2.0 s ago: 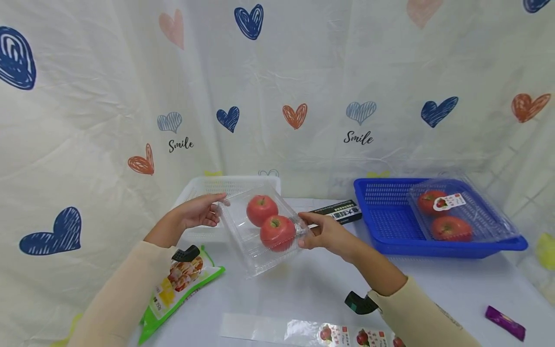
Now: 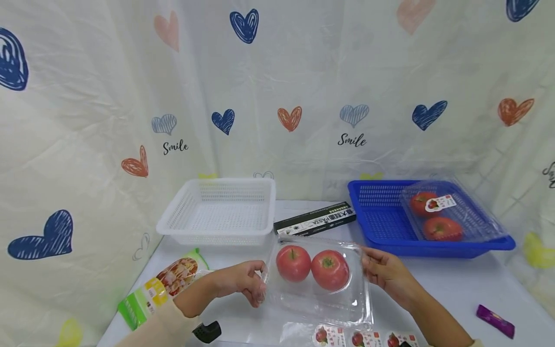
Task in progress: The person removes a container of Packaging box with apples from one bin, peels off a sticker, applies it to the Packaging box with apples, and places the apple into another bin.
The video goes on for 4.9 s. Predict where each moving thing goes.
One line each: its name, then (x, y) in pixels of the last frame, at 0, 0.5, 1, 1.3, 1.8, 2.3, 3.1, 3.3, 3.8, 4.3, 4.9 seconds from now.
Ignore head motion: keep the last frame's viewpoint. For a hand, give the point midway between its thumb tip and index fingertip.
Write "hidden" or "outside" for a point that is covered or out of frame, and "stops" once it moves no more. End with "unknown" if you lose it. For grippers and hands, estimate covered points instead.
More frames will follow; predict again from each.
clear plastic box with two apples: (317, 279) (320, 274) (320, 268) stops
fruit label sticker: (330, 336) (330, 336) (330, 336) (330, 336) (330, 336) (330, 336) (330, 336) (330, 336) (323, 339) (318, 335) (311, 338)
sticker backing strip: (304, 334) (304, 334) (304, 334) (304, 334) (304, 334) (304, 334) (308, 336) (306, 335) (306, 337) (303, 335) (295, 345)
left hand: (274, 287) (281, 289) (285, 284) (287, 282) (290, 282) (289, 283) (305, 335) (307, 337) (315, 339) stops
right hand: (368, 256) (367, 250) (366, 246) (365, 245) (363, 243) (365, 247) (384, 337) (381, 337) (376, 341) (338, 345) outside

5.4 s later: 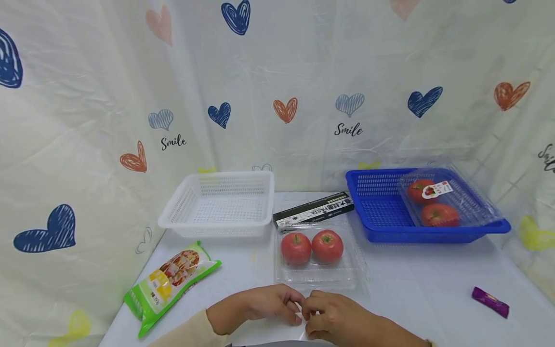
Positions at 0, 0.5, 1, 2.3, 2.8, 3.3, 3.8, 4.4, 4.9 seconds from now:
fruit label sticker: hidden hidden hidden (336, 291) (332, 264) (324, 249) (317, 249) stops
sticker backing strip: (297, 330) (298, 328) (304, 325) (310, 326) stops
left hand: (312, 321) (310, 321) (305, 322) (287, 292) (289, 264) stops
right hand: (313, 338) (313, 334) (328, 331) (342, 279) (334, 256) (327, 243) (320, 244) stops

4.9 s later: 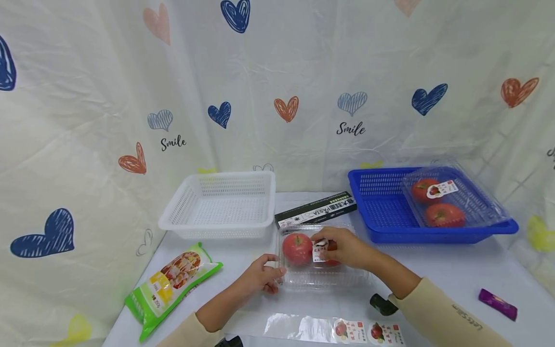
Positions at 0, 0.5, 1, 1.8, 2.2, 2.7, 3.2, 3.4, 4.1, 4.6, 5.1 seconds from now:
left hand: (289, 265) (290, 265) (290, 266) (289, 266) (289, 267) (290, 267) (290, 267) (290, 267) (291, 277) (293, 278) (294, 259)
right hand: (323, 249) (324, 253) (316, 254) (321, 242) (325, 239) (328, 249) (328, 252) (328, 253) (337, 239) (341, 237) (356, 245)

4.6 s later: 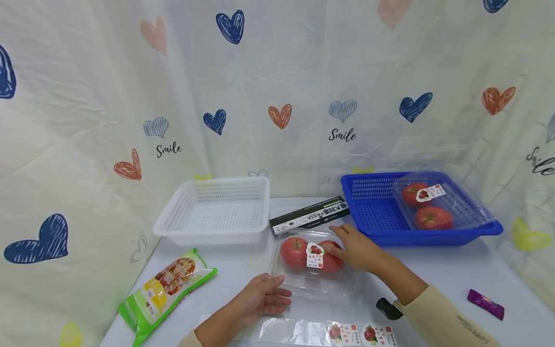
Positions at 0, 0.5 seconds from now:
left hand: (287, 281) (288, 262)
right hand: (335, 240) (348, 247)

